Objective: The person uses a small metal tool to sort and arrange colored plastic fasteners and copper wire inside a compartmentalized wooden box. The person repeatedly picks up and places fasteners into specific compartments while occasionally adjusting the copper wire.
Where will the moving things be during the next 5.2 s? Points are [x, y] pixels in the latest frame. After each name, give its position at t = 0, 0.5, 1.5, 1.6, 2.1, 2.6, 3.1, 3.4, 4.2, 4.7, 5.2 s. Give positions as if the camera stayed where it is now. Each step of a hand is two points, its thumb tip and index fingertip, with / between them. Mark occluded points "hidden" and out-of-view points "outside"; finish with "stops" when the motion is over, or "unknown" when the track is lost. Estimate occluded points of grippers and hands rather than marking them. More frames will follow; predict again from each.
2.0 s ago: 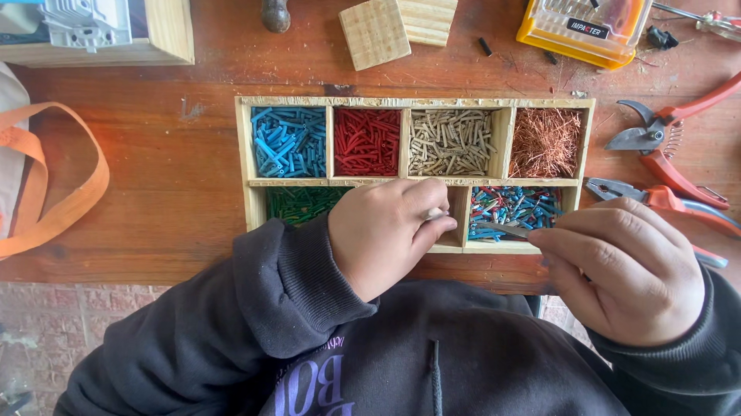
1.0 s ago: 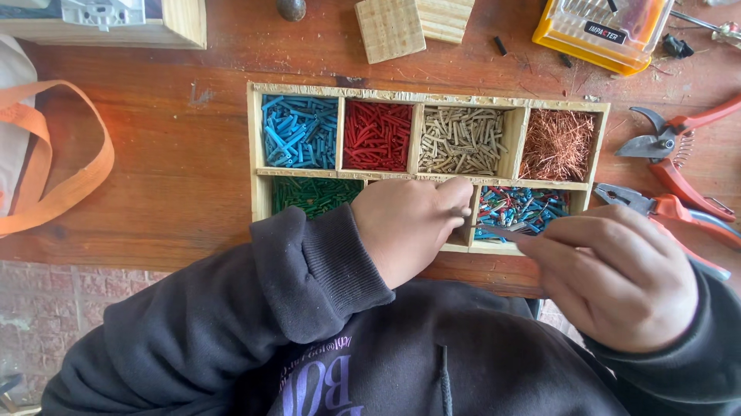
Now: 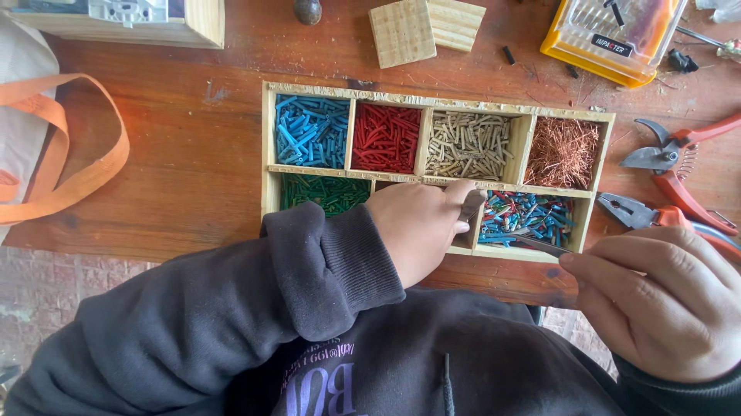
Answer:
metal tweezers: [556, 252] [494, 253] hidden hidden hidden [503, 238] [519, 229] [602, 200] [674, 165] [681, 177] [666, 169]
small wooden-handled paintbrush: [469, 207] [472, 208] [477, 203] [475, 203] [477, 199] [473, 185] [462, 161] [524, 119] [610, 116] stops
left hand: [456, 223]/[464, 191] [456, 226]/[465, 201] [455, 215]/[459, 211] [460, 219]/[467, 208] [464, 222]/[456, 219] [466, 216]/[446, 215] [471, 196]/[462, 196] [529, 165]/[511, 171] [597, 141]/[609, 130] [593, 138]/[609, 127] [593, 138]/[602, 125]
right hand: [582, 262]/[567, 254] [520, 281]/[502, 255] [474, 254]/[462, 240] [475, 251]/[465, 236] [486, 245]/[478, 230] [512, 237]/[503, 231] [537, 228]/[527, 219] [608, 193]/[603, 186] [695, 154]/[679, 154] [708, 170]/[687, 168] [685, 160]/[671, 159]

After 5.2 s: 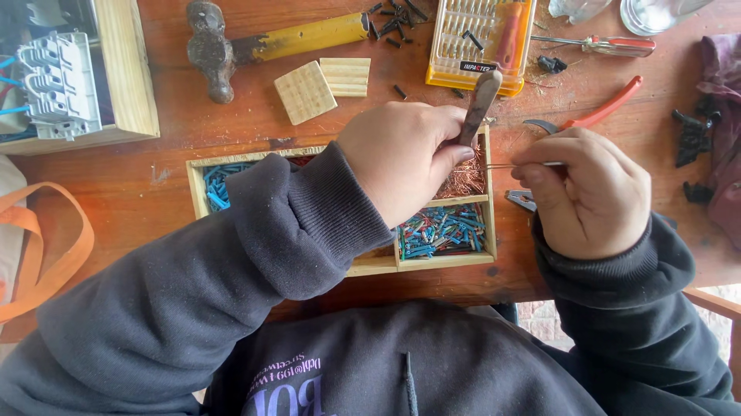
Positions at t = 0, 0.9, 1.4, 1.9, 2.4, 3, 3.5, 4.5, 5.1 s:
metal tweezers: [519, 165] [509, 163] [537, 160] [508, 170] [510, 191] [494, 184] [486, 185] [501, 183] [494, 179]
small wooden-handled paintbrush: [470, 126] [465, 127] [463, 127] [454, 111] [451, 114] [445, 117] [452, 116] [430, 111] [422, 109]
left hand: [464, 149]/[472, 136] [468, 151]/[451, 152] [466, 151]/[460, 149] [464, 146]/[458, 144] [465, 148]/[449, 151] [466, 149]/[431, 153] [470, 152]/[429, 154] [451, 144]/[435, 147] [446, 143]/[439, 143]
right hand: [527, 156]/[523, 156] [537, 155]/[526, 153] [573, 154]/[561, 150] [539, 161]/[529, 159] [532, 191]/[536, 186] [514, 180]/[510, 182] [505, 180]/[505, 180] [530, 181]/[520, 183] [514, 175]/[511, 176]

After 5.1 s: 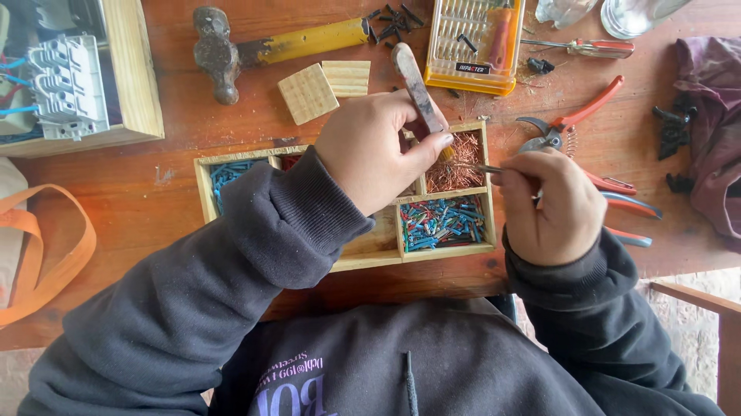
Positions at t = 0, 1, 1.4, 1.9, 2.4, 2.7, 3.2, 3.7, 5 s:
small wooden-handled paintbrush: [424, 104] [421, 115] [424, 121] [427, 116] [408, 98] [298, 97] [110, 155] [182, 186] [174, 183]
square wooden block: [308, 94] [308, 94] [308, 94] [308, 94] [308, 94] [308, 94] [308, 94] [330, 95] [456, 165]
left hand: [447, 136]/[440, 137] [446, 140]/[450, 136] [449, 146]/[453, 138] [452, 141]/[456, 142] [437, 123]/[439, 128] [340, 117]/[354, 116] [145, 160]/[162, 178] [187, 193]/[182, 210] [414, 209]/[450, 168]
right hand: [511, 166]/[509, 166] [474, 162]/[476, 133] [457, 163]/[459, 153] [452, 169]/[458, 146] [468, 164]/[458, 153] [463, 163]/[470, 161] [369, 121]/[348, 106] [360, 115]/[309, 63] [464, 212]/[467, 157]

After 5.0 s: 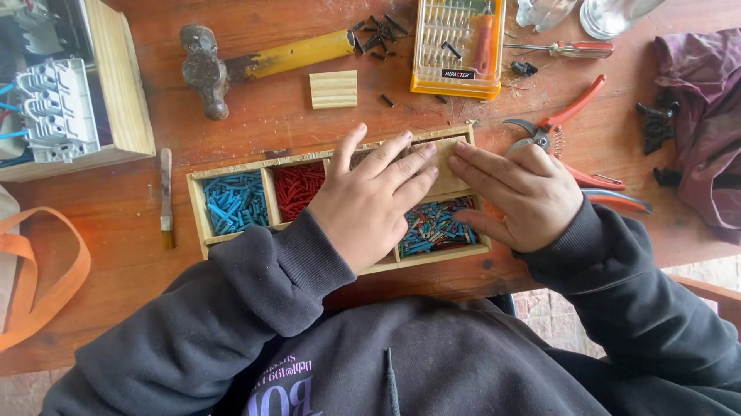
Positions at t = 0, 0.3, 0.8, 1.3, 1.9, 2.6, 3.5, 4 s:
metal tweezers: hidden hidden hidden hidden hidden hidden [565, 134] [542, 185]
square wooden block: [443, 166] [440, 167] [442, 166] [441, 164] [439, 165] [449, 168] [382, 127] [259, 132]
left hand: [404, 212]/[437, 169] [400, 216]/[437, 167] [390, 225]/[437, 168] [398, 228]/[433, 167] [403, 219]/[430, 166] [423, 185]/[446, 156] [355, 152]/[388, 132] [248, 152]/[234, 94]
right hand: [453, 212]/[453, 158] [447, 208]/[449, 156] [449, 208]/[452, 162] [453, 202]/[449, 158] [461, 191]/[447, 157] [482, 165]/[466, 134] [618, 96]/[554, 104] [589, 182]/[553, 184]

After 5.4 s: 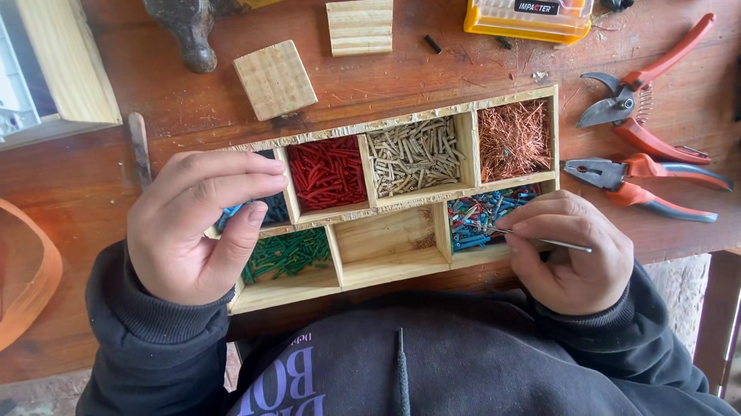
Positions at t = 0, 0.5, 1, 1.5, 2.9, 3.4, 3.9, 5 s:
metal tweezers: [542, 239] [545, 244] [533, 250] [555, 238] [591, 221] [577, 208] [571, 241] [574, 236]
right hand: [511, 229]/[520, 229] [518, 237]/[535, 233] [506, 238]/[514, 232] [529, 230]/[538, 232] [569, 214]/[581, 207] [551, 201]/[573, 195] [547, 225]/[555, 225] [551, 231]/[575, 232]

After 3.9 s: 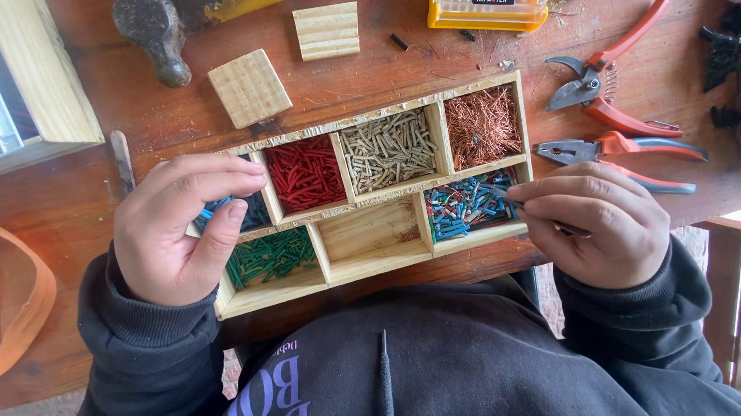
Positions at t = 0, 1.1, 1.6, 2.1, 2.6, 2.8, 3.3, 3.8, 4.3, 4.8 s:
metal tweezers: [546, 218] [552, 215] [538, 215] [553, 208] [532, 169] [524, 209] [535, 171] [512, 171] [541, 195] [534, 200]
right hand: [523, 205]/[530, 204] [531, 212]/[552, 210] [515, 202]/[527, 206] [550, 212]/[570, 208] [532, 167]/[560, 171] [527, 210]/[550, 210] [534, 166]/[563, 167] [501, 176]/[526, 174] [521, 193]/[558, 186] [507, 196]/[539, 193]

